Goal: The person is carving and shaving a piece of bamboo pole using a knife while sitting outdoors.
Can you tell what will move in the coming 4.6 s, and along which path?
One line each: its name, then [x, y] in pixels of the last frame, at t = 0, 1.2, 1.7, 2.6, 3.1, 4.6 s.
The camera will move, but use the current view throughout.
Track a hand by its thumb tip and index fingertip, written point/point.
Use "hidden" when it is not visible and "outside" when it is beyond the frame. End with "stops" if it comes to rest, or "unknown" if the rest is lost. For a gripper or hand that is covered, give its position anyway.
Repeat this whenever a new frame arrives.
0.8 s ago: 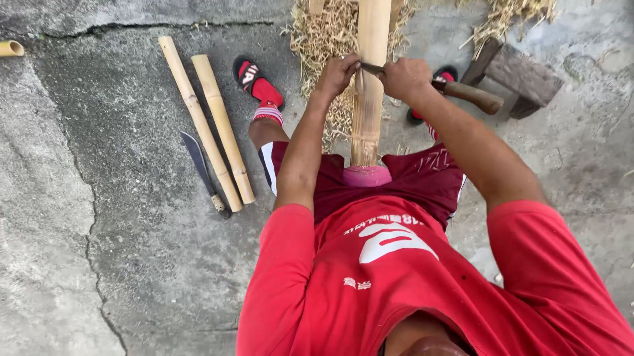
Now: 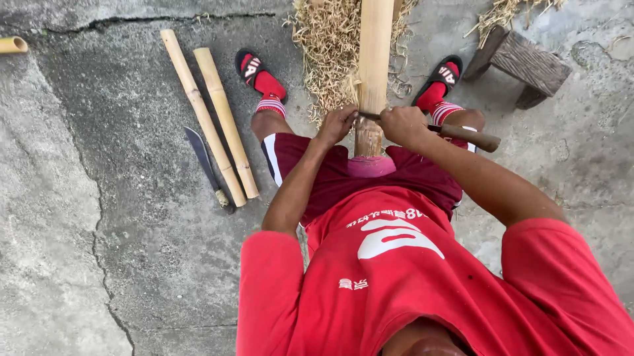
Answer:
knife with long wooden handle: [432, 129] [422, 125] [422, 150] [427, 135] [432, 90] [444, 160]
thick shaved bamboo pole: [373, 71] [373, 71] [373, 71] [373, 71] [373, 71] [378, 11]
left hand: [358, 112]/[360, 109] [350, 108]/[352, 107] [349, 149]/[357, 144] [357, 124]/[359, 122] [365, 68]/[363, 73] [379, 122]/[364, 102]
right hand: [377, 122]/[392, 121] [374, 123]/[382, 124] [376, 153]/[383, 149] [377, 134]/[389, 132] [387, 82]/[399, 82] [412, 135]/[423, 138]

